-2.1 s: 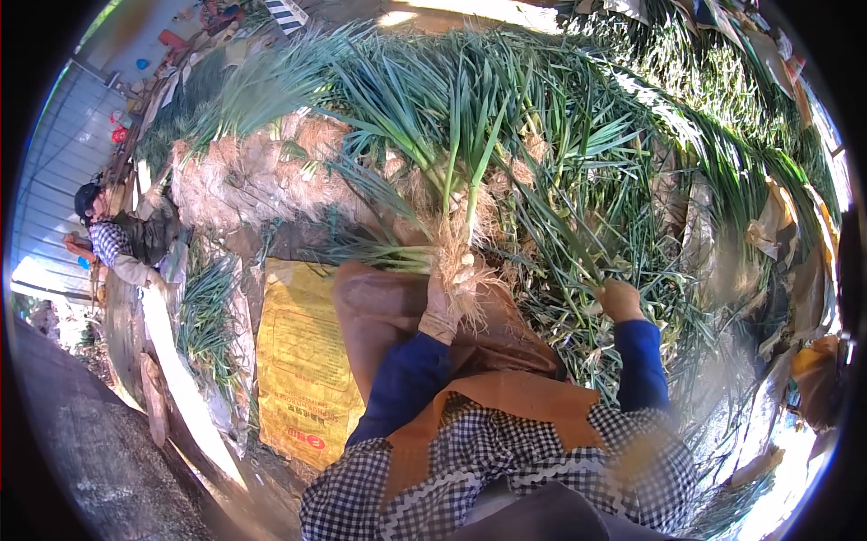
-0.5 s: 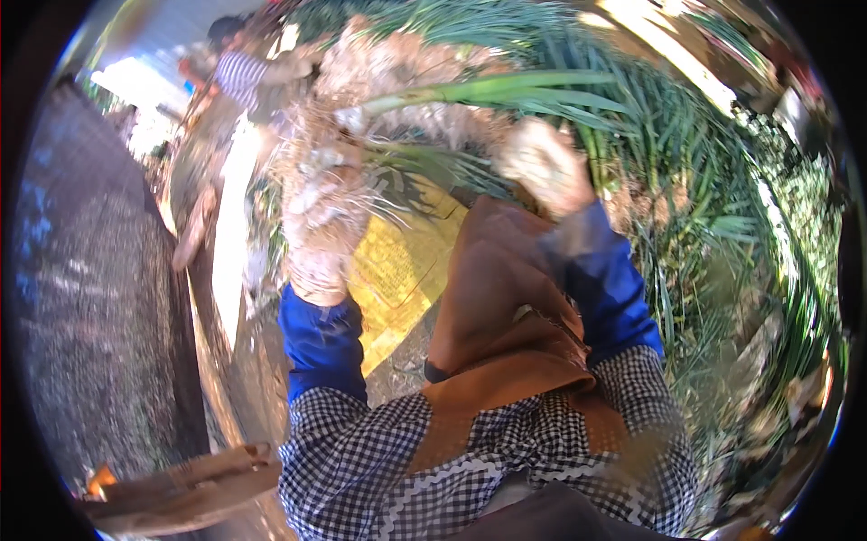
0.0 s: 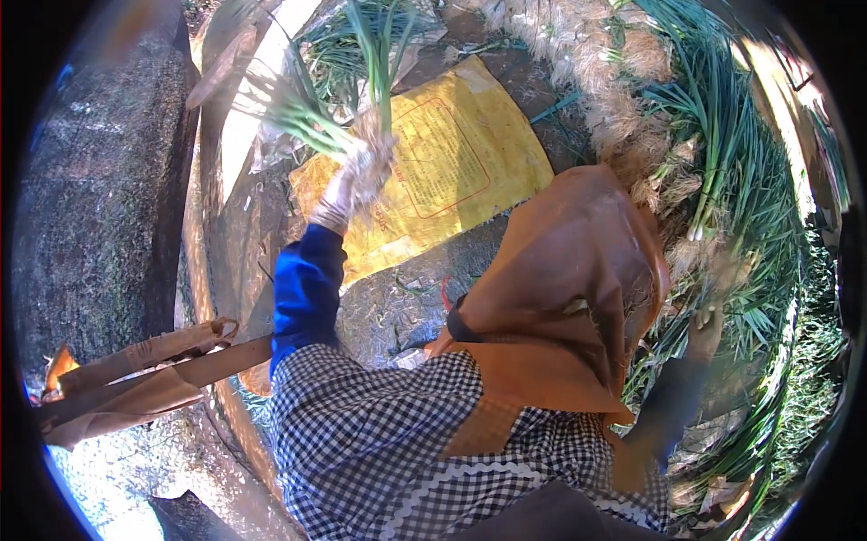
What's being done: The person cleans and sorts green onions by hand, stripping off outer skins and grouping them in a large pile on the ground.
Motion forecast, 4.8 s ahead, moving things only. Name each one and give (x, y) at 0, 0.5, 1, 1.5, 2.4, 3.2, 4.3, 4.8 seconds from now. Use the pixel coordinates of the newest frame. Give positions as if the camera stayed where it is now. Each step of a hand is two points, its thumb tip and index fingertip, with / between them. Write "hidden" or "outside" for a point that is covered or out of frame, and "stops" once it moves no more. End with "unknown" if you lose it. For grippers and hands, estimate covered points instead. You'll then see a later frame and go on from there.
bunch of green onions: (345, 101) (382, 205) (434, 227) stops
bunch of green onions: hidden (719, 208) (755, 229) (717, 256) (711, 254) (715, 259) (715, 262) (720, 269)
left hand: (352, 157)/(376, 149) (407, 243)/(404, 241) (674, 241)/(682, 223) (662, 326)/(664, 331) (662, 304)/(667, 308) (664, 301)/(669, 307) (660, 297)/(666, 302) (676, 291)/(674, 314)
right hand: (715, 305)/(709, 304) (711, 289)/(707, 291) (729, 254)/(729, 251) (689, 303)/(678, 311) (677, 349)/(672, 345) (707, 322)/(689, 317) (647, 347)/(649, 346) (692, 353)/(678, 346)

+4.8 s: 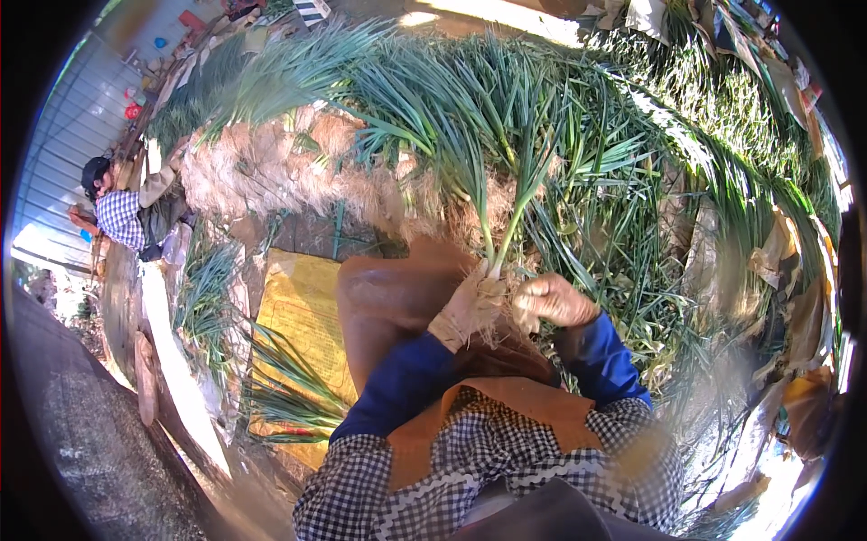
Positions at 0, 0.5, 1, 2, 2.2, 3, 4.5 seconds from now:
bunch of green onions: (496, 210) (422, 134) (448, 229) (459, 218) (453, 223) (467, 220) (423, 217)
left hand: (488, 263)/(504, 277) (435, 196)/(453, 188) (501, 266)/(517, 256) (513, 276)/(513, 271) (502, 270)/(506, 269) (507, 273)/(514, 268) (470, 267)/(475, 258)
right hand: (528, 290)/(515, 298) (501, 176)/(499, 168) (553, 242)/(551, 239) (502, 231)/(507, 231) (535, 285)/(531, 288) (516, 232)/(513, 250) (528, 236)/(529, 232)

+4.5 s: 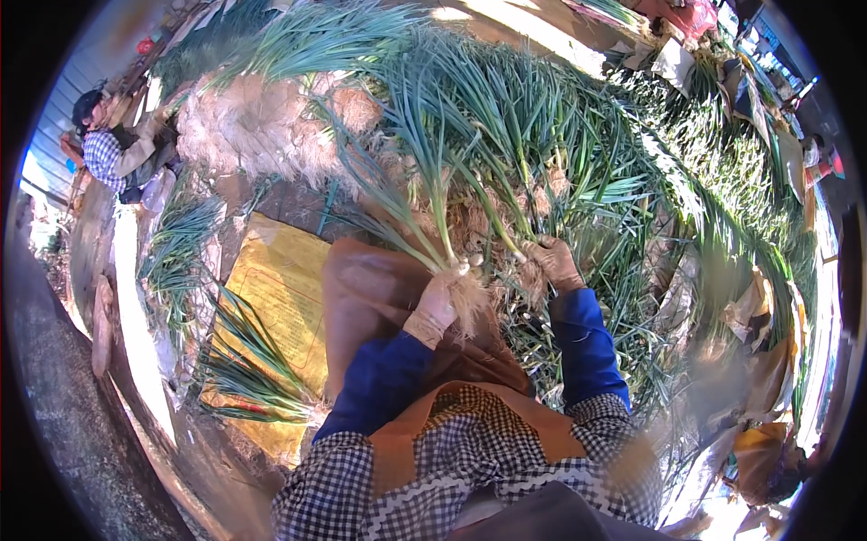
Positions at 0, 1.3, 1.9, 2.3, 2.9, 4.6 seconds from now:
bunch of green onions: (423, 210) (429, 224) (446, 211) (454, 220) (459, 220) (424, 215)
left hand: (462, 268)/(469, 260) (479, 281)/(490, 274) (500, 288)/(501, 275) (505, 296)/(512, 290) (516, 291)/(515, 281) (461, 281)/(470, 278)
right hand: (523, 247)/(523, 243) (577, 287)/(572, 303) (485, 224)/(490, 220) (528, 221)/(516, 220) (504, 261)/(508, 250) (487, 280)/(486, 284)

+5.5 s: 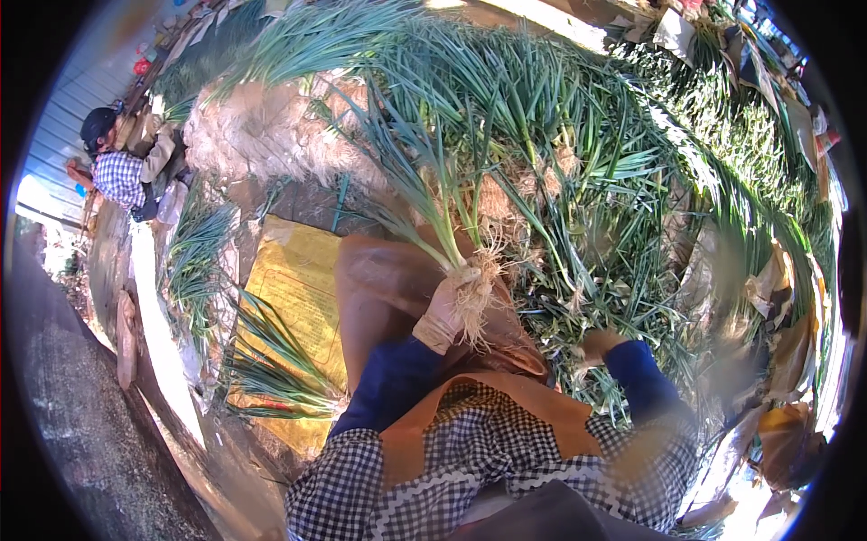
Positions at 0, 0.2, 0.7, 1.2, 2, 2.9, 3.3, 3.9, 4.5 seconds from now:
bunch of green onions: (436, 203) (447, 206) (441, 215) (400, 190) (426, 214) (406, 213) (419, 217) (434, 223) (431, 219)
left hand: (472, 267)/(483, 257) (485, 275)/(492, 272) (484, 269)/(491, 268) (439, 241)/(447, 231) (455, 264)/(468, 253) (456, 248)/(462, 237) (484, 256)/(498, 244) (498, 265)/(512, 255) (503, 264)/(511, 257)
right hand: (568, 328)/(570, 319) (525, 247)/(516, 247) (511, 276)/(516, 285) (546, 237)/(559, 237) (552, 279)/(549, 268) (540, 180)/(551, 184) (526, 177)/(531, 177) (508, 229)/(518, 214) (518, 244)/(518, 238)

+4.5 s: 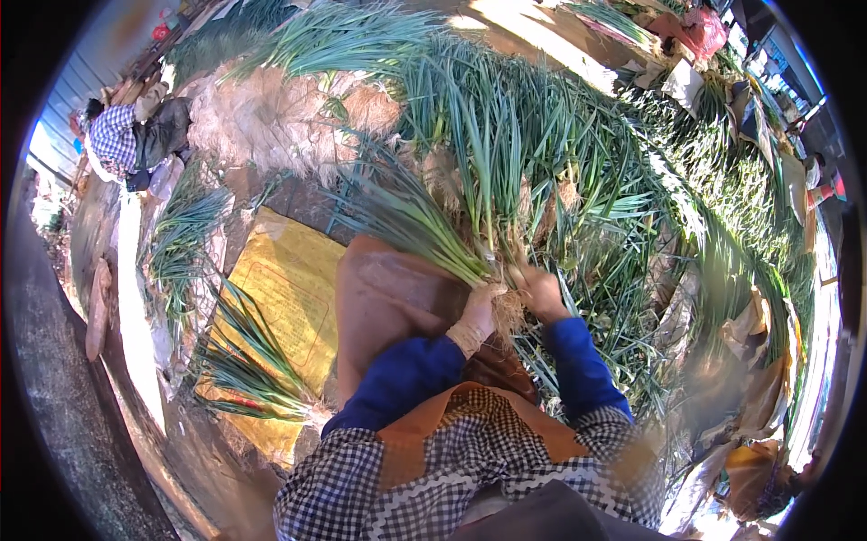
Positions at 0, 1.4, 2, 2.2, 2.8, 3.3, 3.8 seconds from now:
bunch of green onions: (447, 237) (448, 229) (448, 213) (439, 214) (459, 216) (451, 221) (443, 213)
left hand: (508, 291)/(515, 286) (487, 284)/(499, 271) (459, 264)/(478, 252) (442, 254)/(466, 248) (429, 250)/(467, 242) (427, 260)/(452, 252) (425, 242)/(446, 238)
right hand: (526, 274)/(526, 269) (486, 202)/(490, 209) (532, 254)/(535, 244) (473, 245)/(477, 250) (508, 237)/(496, 241) (538, 225)/(549, 231) (533, 253)/(535, 250)

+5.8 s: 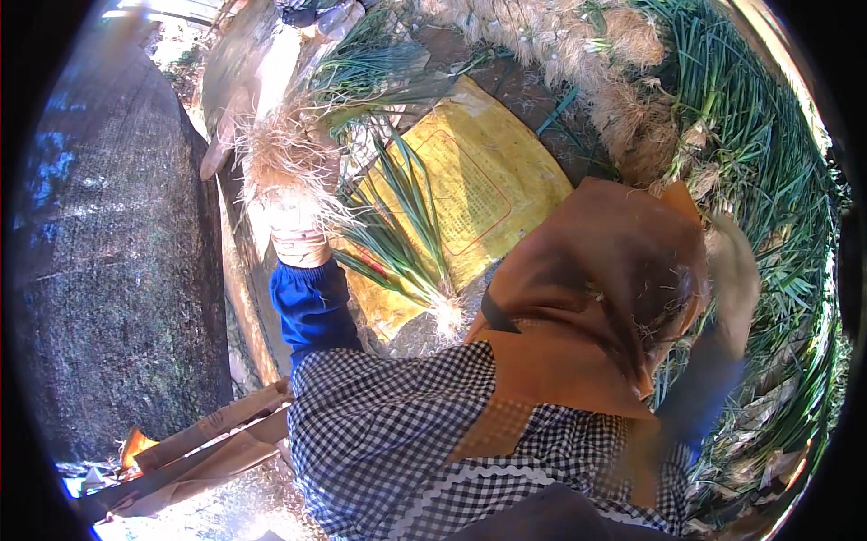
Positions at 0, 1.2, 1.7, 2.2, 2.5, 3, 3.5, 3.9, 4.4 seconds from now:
bunch of green onions: (325, 122) (389, 220) (435, 212) stops
bunch of green onions: hidden hidden hidden (719, 268) (734, 282) (718, 272) (735, 279) (752, 265) (727, 277)
left hand: (316, 118)/(300, 107) (447, 268)/(455, 262) (443, 298)/(447, 298) (615, 195)/(622, 186) (687, 340)/(683, 341) (678, 311)/(681, 320) (687, 304)/(693, 308) (713, 232)/(693, 260) (698, 334)/(698, 335)
right hand: (716, 235)/(719, 211) (722, 376)/(727, 369) (673, 409)/(686, 405) (692, 302)/(701, 305) (716, 296)/(705, 294) (728, 387)/(713, 389) (681, 345)/(678, 347) (715, 317)/(723, 315) (745, 293)/(737, 283)

